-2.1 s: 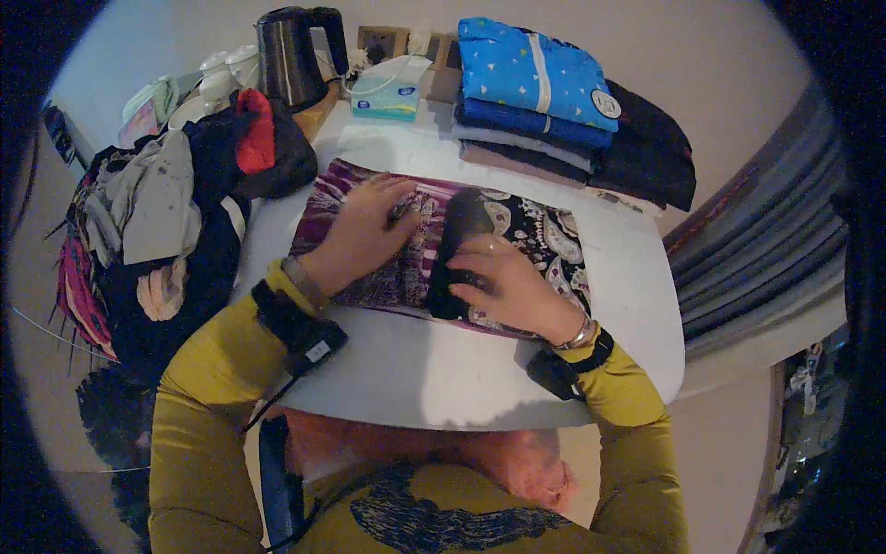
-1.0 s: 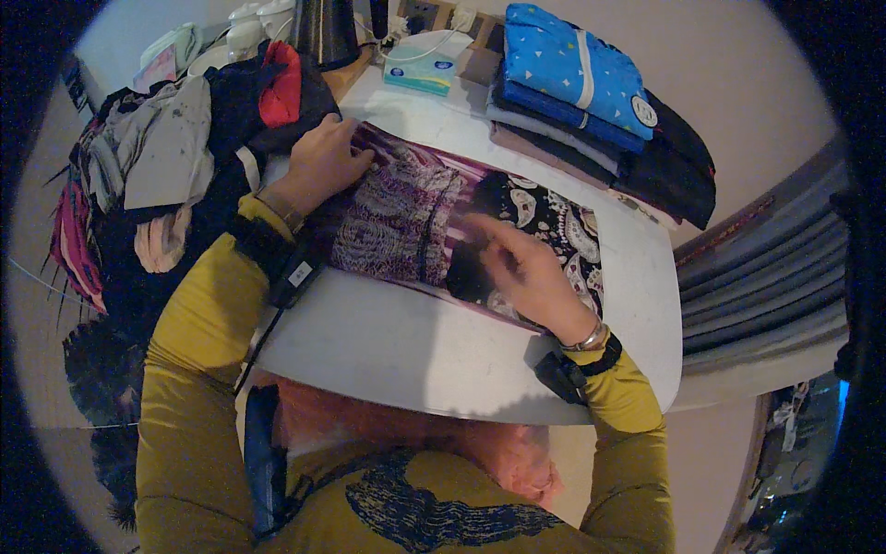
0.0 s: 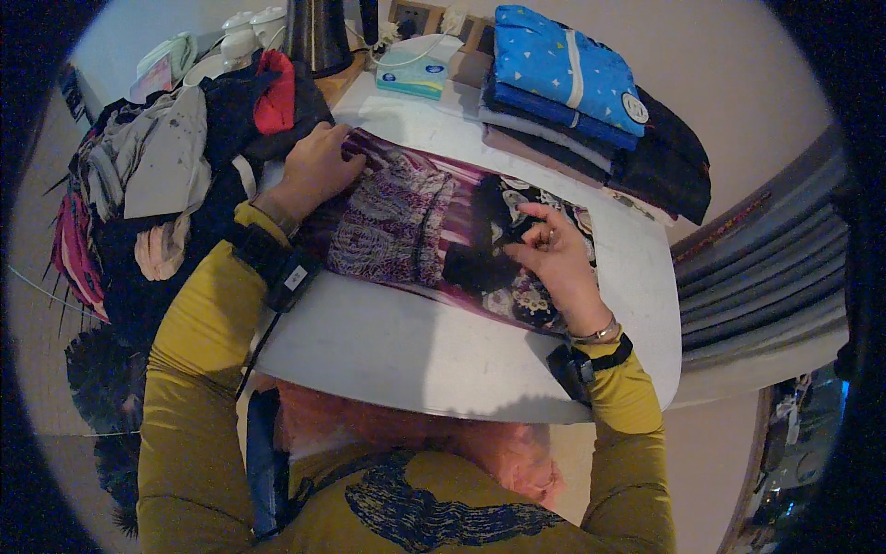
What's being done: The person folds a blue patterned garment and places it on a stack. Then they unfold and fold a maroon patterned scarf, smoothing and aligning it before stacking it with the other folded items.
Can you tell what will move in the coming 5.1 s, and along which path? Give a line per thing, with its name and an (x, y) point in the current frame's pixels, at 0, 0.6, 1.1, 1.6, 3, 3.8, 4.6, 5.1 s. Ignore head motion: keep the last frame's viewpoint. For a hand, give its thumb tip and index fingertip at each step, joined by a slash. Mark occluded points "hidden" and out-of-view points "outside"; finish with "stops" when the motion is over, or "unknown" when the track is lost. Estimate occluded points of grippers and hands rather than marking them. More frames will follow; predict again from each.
maroon and black paisley garment: (453, 233) (451, 233) (452, 234) (452, 233) (451, 234) (461, 235) (512, 254) (523, 263)
left hand: (359, 158)/(345, 130) (359, 159)/(347, 133) (357, 159)/(345, 132) (357, 159)/(345, 132) (352, 161)/(326, 137) (366, 141)/(363, 151) (534, 193)/(531, 197) (540, 228)/(545, 222)
right hand: (511, 246)/(518, 236) (543, 235)/(538, 215) (521, 245)/(517, 233) (530, 253)/(525, 223) (513, 259)/(533, 207) (491, 273)/(514, 219) (496, 266)/(498, 244) (560, 225)/(565, 214)

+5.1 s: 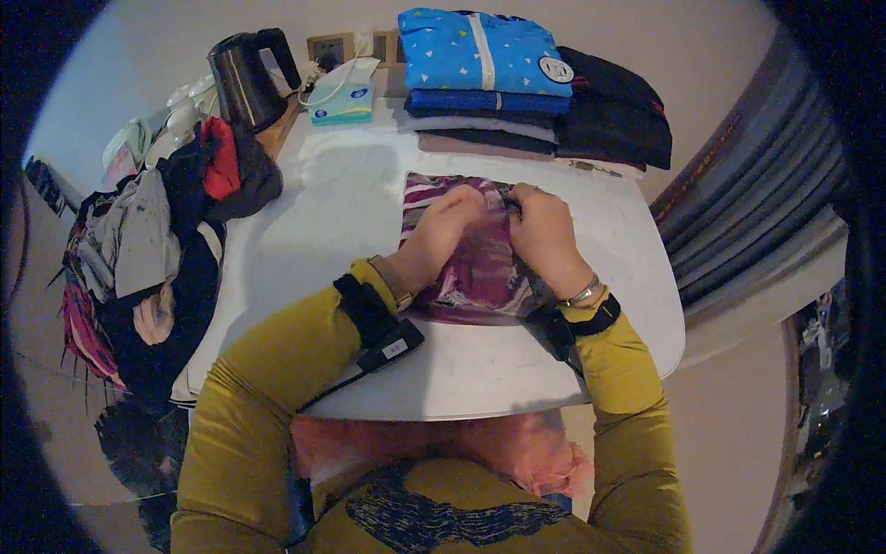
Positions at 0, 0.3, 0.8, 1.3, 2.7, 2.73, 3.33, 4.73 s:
maroon and black paisley garment: (478, 258) (484, 264) (487, 272) (464, 219) (459, 245) (462, 247) (428, 197) (399, 205)
left hand: (483, 220)/(486, 213) (483, 245)/(496, 229) (490, 241)/(508, 227) (494, 275)/(515, 245) (515, 300)/(511, 290) (514, 301)/(509, 290) (473, 223)/(461, 215) (372, 181)/(366, 167)
right hand: (509, 210)/(512, 198) (503, 199)/(507, 197) (482, 217)/(485, 205) (512, 181)/(513, 174) (435, 161)/(447, 165) (425, 164)/(438, 168) (486, 198)/(479, 185) (397, 206)/(397, 209)

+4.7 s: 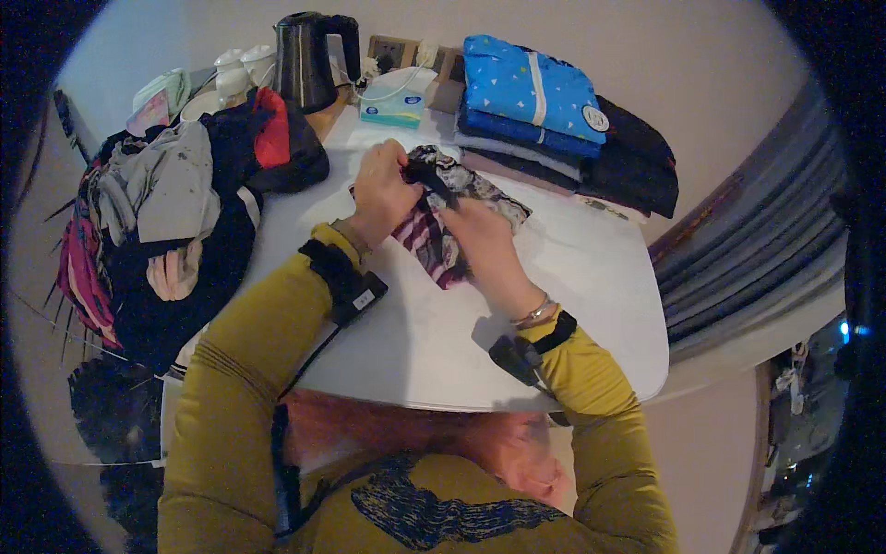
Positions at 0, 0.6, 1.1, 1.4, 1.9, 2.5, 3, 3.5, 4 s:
maroon and black paisley garment: (440, 211) (459, 194) (460, 205) (463, 211) (459, 224) (459, 232) (449, 210) (442, 233) (456, 247)
left hand: (414, 184)/(411, 170) (395, 189)/(407, 174) (392, 236)/(403, 228) (420, 182)/(411, 172) (393, 202)/(413, 187) (424, 178)/(434, 169) (406, 167)/(398, 145) (400, 198)/(411, 164) (407, 182)/(408, 165)
right hand: (445, 211)/(443, 214) (471, 245)/(470, 222) (476, 257)/(475, 229) (521, 195)/(539, 187) (522, 211)/(517, 210) (521, 205)/(516, 195) (515, 200)/(513, 182) (503, 242)/(494, 215) (510, 217)/(518, 208)

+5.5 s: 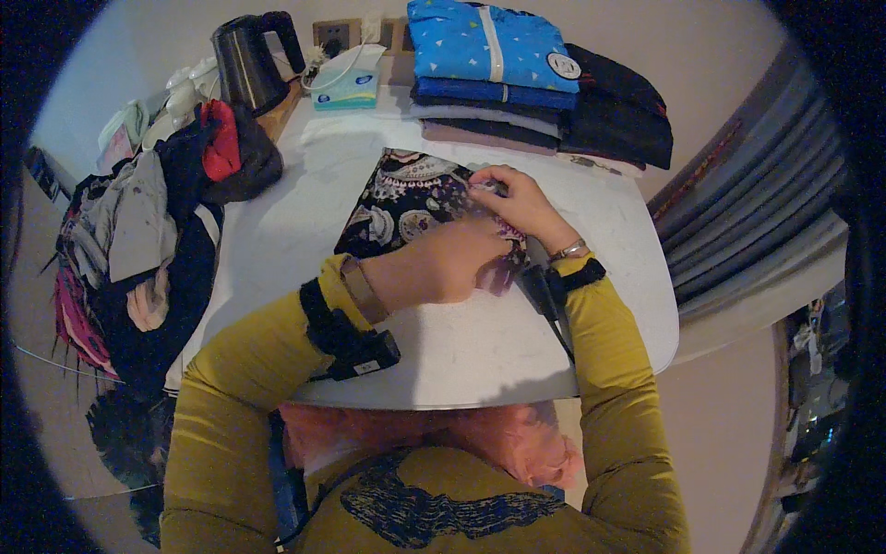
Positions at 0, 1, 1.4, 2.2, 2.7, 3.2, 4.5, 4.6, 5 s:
maroon and black paisley garment: (426, 213) (426, 213) (432, 218) (433, 227) (436, 226) (440, 235) (440, 235) (436, 238) (427, 266)
left hand: (474, 278)/(506, 252) (519, 256)/(517, 250) (520, 313)/(493, 297) (390, 186)/(375, 180) (396, 185)/(390, 161) (432, 209)/(443, 163) (414, 194)/(407, 147) (415, 196)/(403, 147) (413, 201)/(431, 169)
right hand: (474, 196)/(476, 183) (470, 194)/(473, 182) (470, 195)/(472, 181) (475, 191)/(482, 176) (485, 182)/(499, 178) (469, 198)/(473, 169) (479, 232)/(477, 203) (478, 235)/(466, 201) (476, 259)/(444, 201)

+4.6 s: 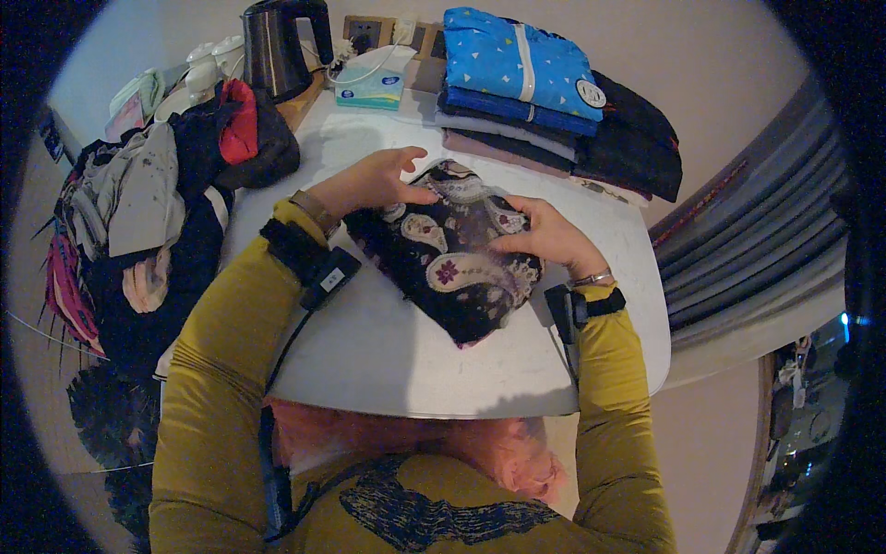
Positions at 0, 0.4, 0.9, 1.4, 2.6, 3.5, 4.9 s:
maroon and black paisley garment: (448, 249) (441, 277) (438, 256) (439, 231) (453, 219) (451, 219) (454, 228)
left hand: (432, 205)/(423, 154) (436, 211)/(452, 180) (413, 157)/(418, 154) (430, 195)/(438, 156) (394, 250)/(425, 177) (400, 238)/(403, 221) (410, 192)/(392, 154)
right hand: (491, 251)/(481, 215) (491, 274)/(464, 214) (503, 242)/(490, 213) (501, 207)/(505, 175) (496, 210)/(505, 180) stops

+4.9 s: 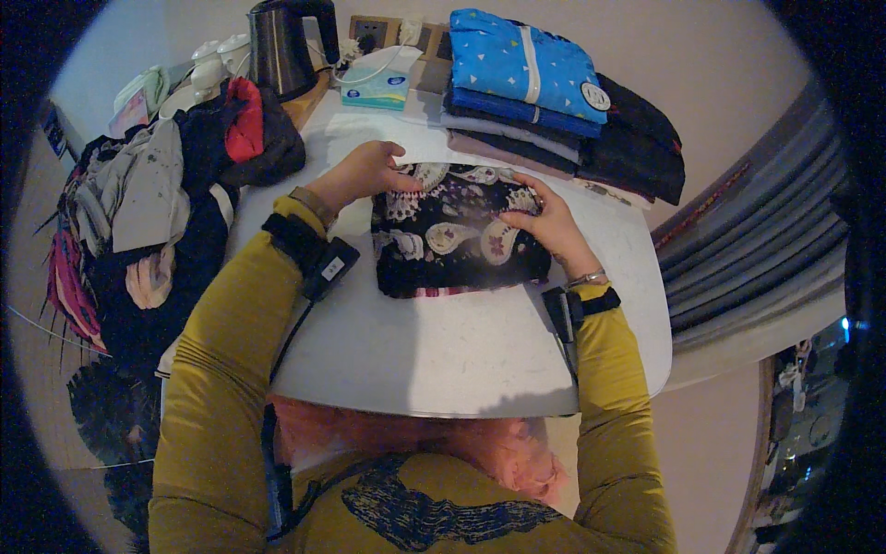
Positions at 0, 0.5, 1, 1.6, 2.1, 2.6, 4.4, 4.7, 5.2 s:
maroon and black paisley garment: (460, 229) (460, 234) (463, 231) (463, 231) (460, 242) (455, 254) (458, 242) stops
left hand: (416, 192)/(398, 154) (414, 194)/(401, 179) (425, 178)/(433, 159) (416, 175)/(425, 158) (466, 228)/(496, 152) (465, 214)/(469, 193) (419, 197)/(418, 187) (422, 179)/(423, 168) (413, 181)/(408, 175)
right hand: (503, 218)/(511, 178) (505, 210)/(517, 172) (522, 184)/(513, 175) (533, 181)/(537, 163) (515, 197)/(522, 165) (520, 193)/(522, 158) (523, 181)/(511, 182) (525, 178)/(512, 182) (499, 200)/(496, 193)

